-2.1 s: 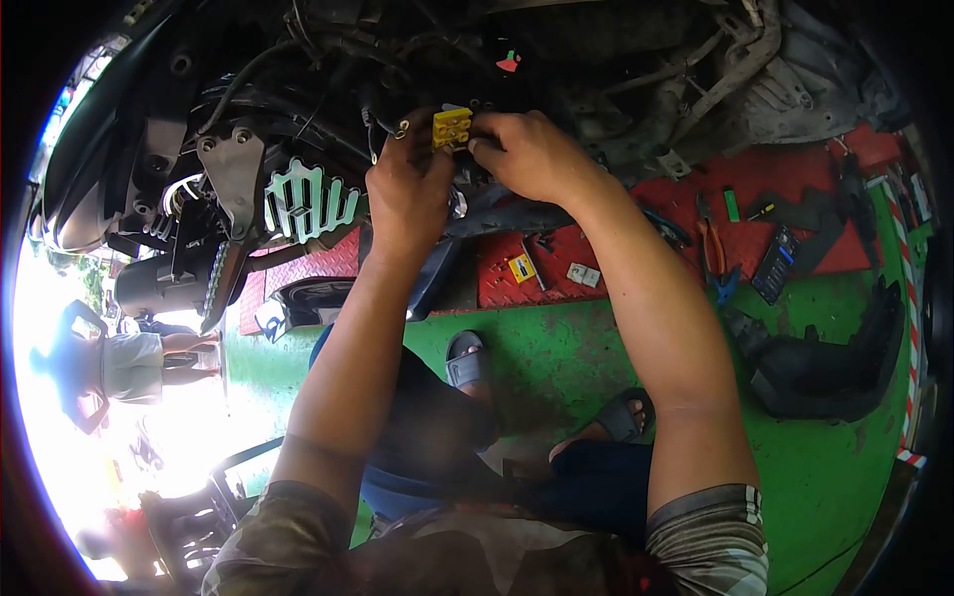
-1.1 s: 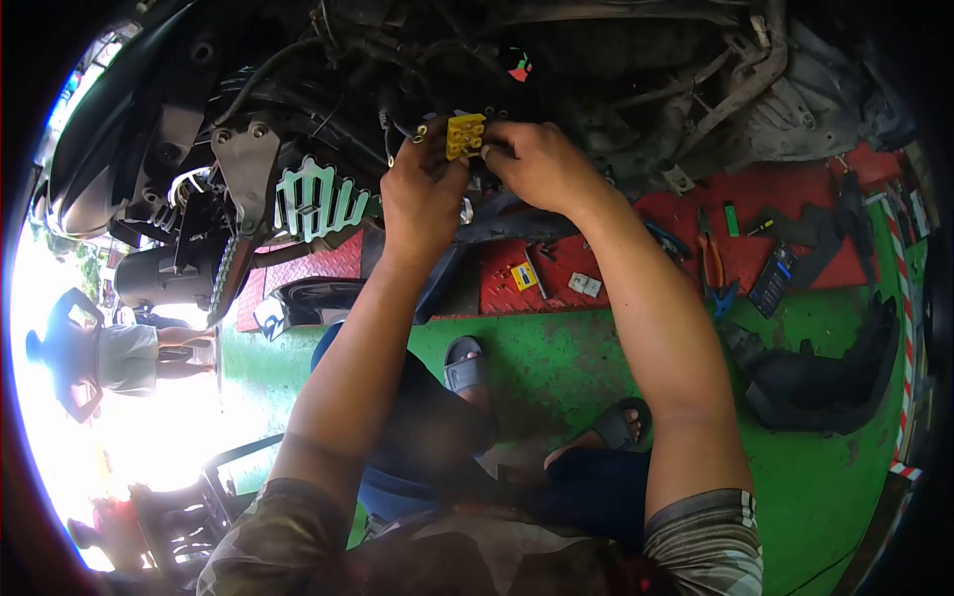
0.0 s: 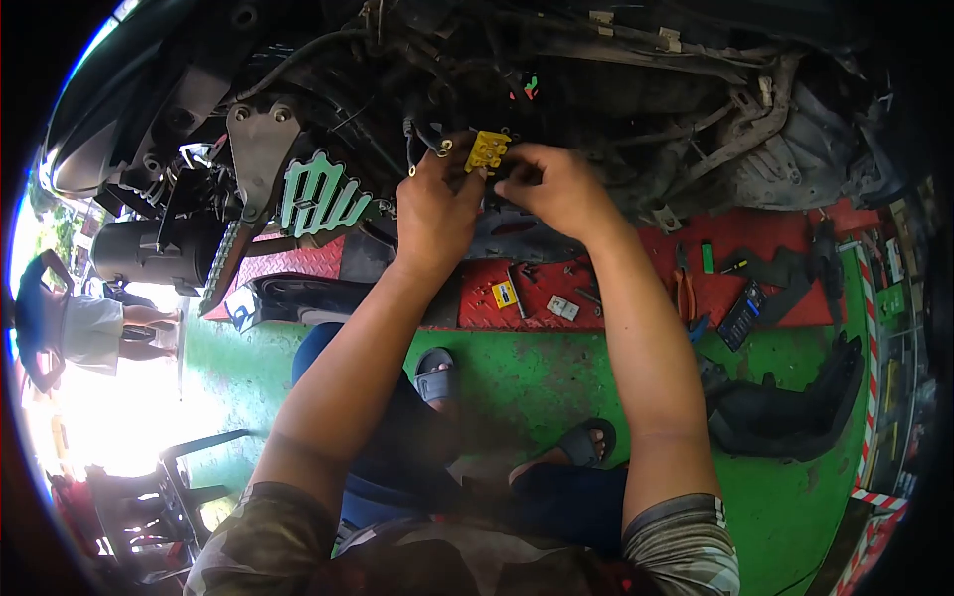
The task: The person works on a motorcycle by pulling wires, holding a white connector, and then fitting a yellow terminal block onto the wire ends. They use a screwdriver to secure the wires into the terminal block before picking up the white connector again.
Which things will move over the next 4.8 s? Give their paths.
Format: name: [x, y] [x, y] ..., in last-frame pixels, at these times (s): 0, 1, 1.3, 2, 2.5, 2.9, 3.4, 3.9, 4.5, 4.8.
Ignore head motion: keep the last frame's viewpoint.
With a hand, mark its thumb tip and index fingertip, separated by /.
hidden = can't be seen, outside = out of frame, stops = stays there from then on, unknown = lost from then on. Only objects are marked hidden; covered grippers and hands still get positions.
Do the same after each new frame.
yellow terminal block: [487, 150] [490, 172] [480, 168] [484, 155] [493, 143] [483, 136] [482, 128] [486, 132] stops
wires with ring terminals: [422, 142] [422, 142] [422, 142] [422, 142] [418, 145] [426, 148] [447, 150] [453, 147] [449, 142] [449, 140]
left hand: [482, 173]/[469, 142] [480, 194]/[471, 171] [473, 186]/[462, 165] [471, 178]/[459, 160] [421, 147]/[447, 134] [427, 142]/[449, 141] [455, 146]/[462, 165] [461, 140]/[461, 159] stops
right hand: [504, 190]/[500, 167] [523, 197]/[522, 183] [516, 196]/[514, 178] [490, 174]/[493, 179] [495, 162]/[503, 180] [487, 153]/[495, 173] [482, 144]/[489, 157] [486, 152]/[492, 157] [483, 157]/[494, 159] [484, 151]/[491, 141]

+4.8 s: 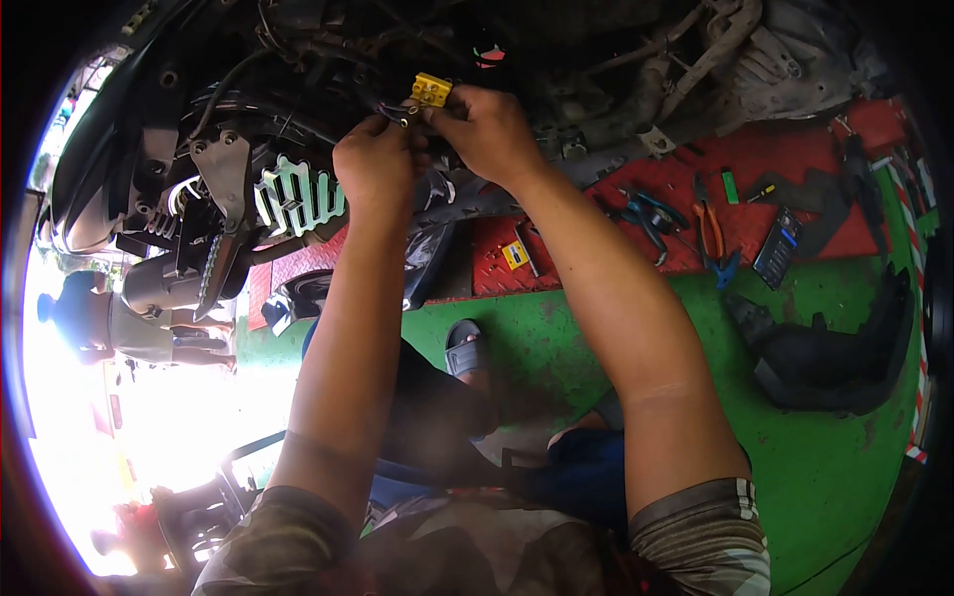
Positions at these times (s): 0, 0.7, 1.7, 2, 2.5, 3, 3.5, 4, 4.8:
wires with ring terminals: [392, 112] [403, 118] [413, 99] [414, 99] [413, 85] [408, 80] [405, 101] stops
left hand: [407, 110]/[414, 124] [377, 123]/[393, 93] [404, 100]/[410, 85] [404, 102]/[410, 84] [405, 98]/[406, 80] [397, 92]/[398, 58] [407, 116]/[421, 109] stops
right hand: [428, 112]/[437, 101] [427, 112]/[436, 100] [431, 107]/[432, 102] [434, 110]/[433, 109] [425, 110]/[429, 107] [425, 116]/[434, 113] [425, 118]/[428, 116] [424, 115]/[423, 107] [431, 114]/[430, 82]

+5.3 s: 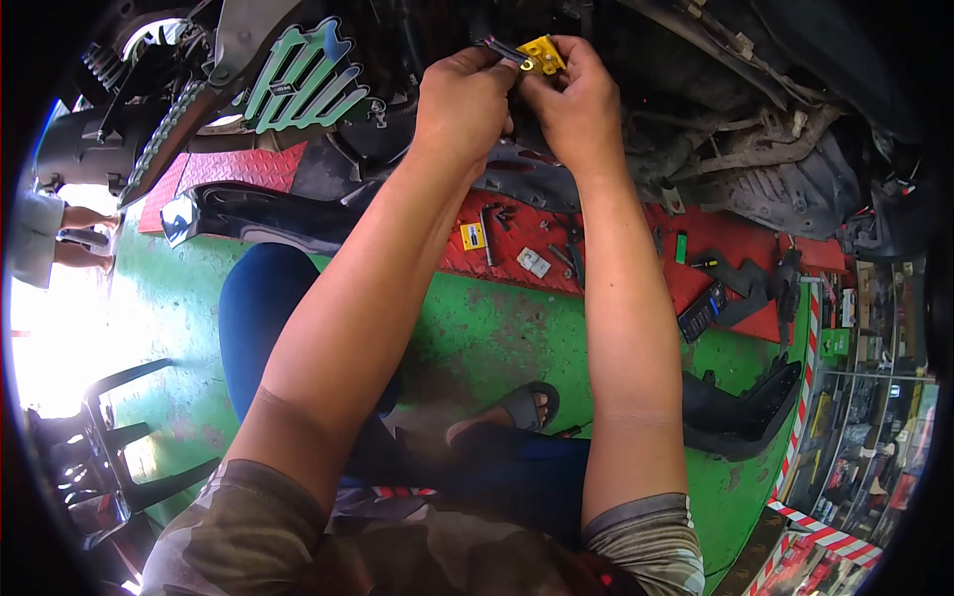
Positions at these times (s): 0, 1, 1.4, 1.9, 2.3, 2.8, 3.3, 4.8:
left hand: [516, 61]/[517, 62] [505, 69]/[508, 77] [513, 67]/[510, 72] [513, 74]/[510, 77] [512, 68]/[512, 72] [508, 70]/[513, 82] [489, 57]/[512, 74] [509, 65]/[512, 76]
right hand: [522, 75]/[542, 46] [536, 76]/[541, 37] [578, 67]/[583, 39] [582, 295]/[584, 285] [464, 238]/[462, 231] [451, 233]/[455, 221] [512, 153]/[525, 149] [521, 82]/[533, 84]

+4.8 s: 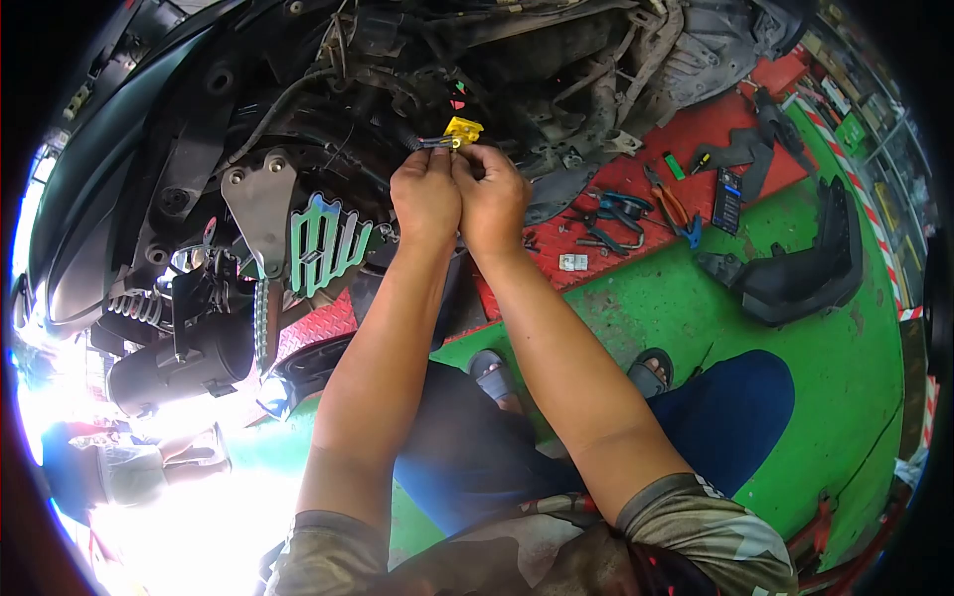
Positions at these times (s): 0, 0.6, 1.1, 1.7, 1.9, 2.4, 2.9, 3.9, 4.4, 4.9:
metal socket screwdriver: [526, 267] [526, 267] [526, 267] [526, 267] [526, 267] [526, 267] [515, 254] [497, 201] [469, 170] [462, 161]
right hand: [458, 153]/[466, 148] [463, 153]/[461, 156] [458, 154]/[456, 161] [461, 146]/[454, 155] [464, 151]/[453, 160] [615, 201]/[602, 210] [527, 265]/[528, 257] [516, 220]/[526, 220] [483, 198]/[487, 177] [479, 201]/[475, 170]

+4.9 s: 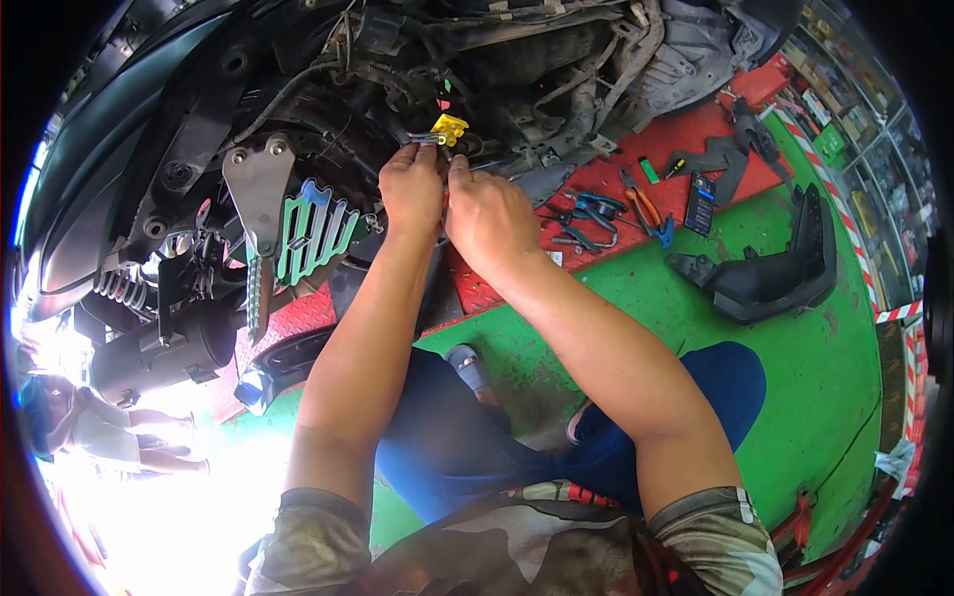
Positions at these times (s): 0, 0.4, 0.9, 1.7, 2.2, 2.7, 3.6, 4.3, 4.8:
metal socket screwdriver: [449, 155] [450, 157] [450, 161] [454, 163] [451, 162] [452, 157] [453, 158] [459, 159] [465, 173]
right hand: [462, 193]/[459, 164] [456, 171]/[446, 184] [459, 173]/[446, 182] [456, 185]/[464, 184] [453, 169]/[446, 178] [454, 170]/[437, 185] [454, 172]/[454, 178] [459, 177]/[462, 183] [462, 195]/[471, 193]

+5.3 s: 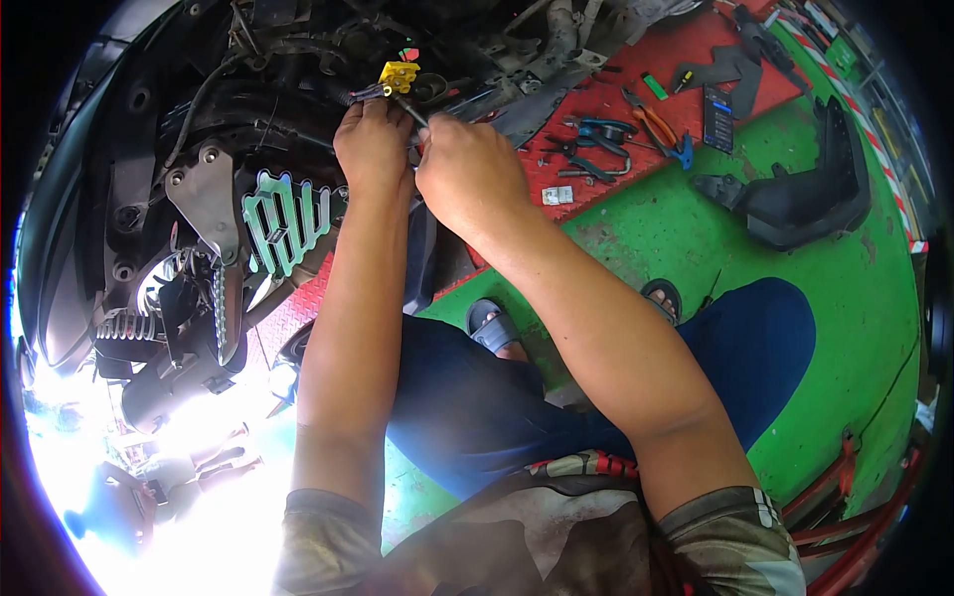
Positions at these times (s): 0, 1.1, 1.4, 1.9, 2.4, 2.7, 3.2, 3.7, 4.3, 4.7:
right hand: [431, 144]/[438, 148] [415, 139]/[429, 146] [416, 118]/[420, 145] [422, 143]/[435, 145] [412, 113]/[417, 138] [416, 117]/[407, 136] [409, 122]/[415, 140] [414, 119]/[403, 134] [420, 127]/[417, 132] [414, 123]/[404, 132]

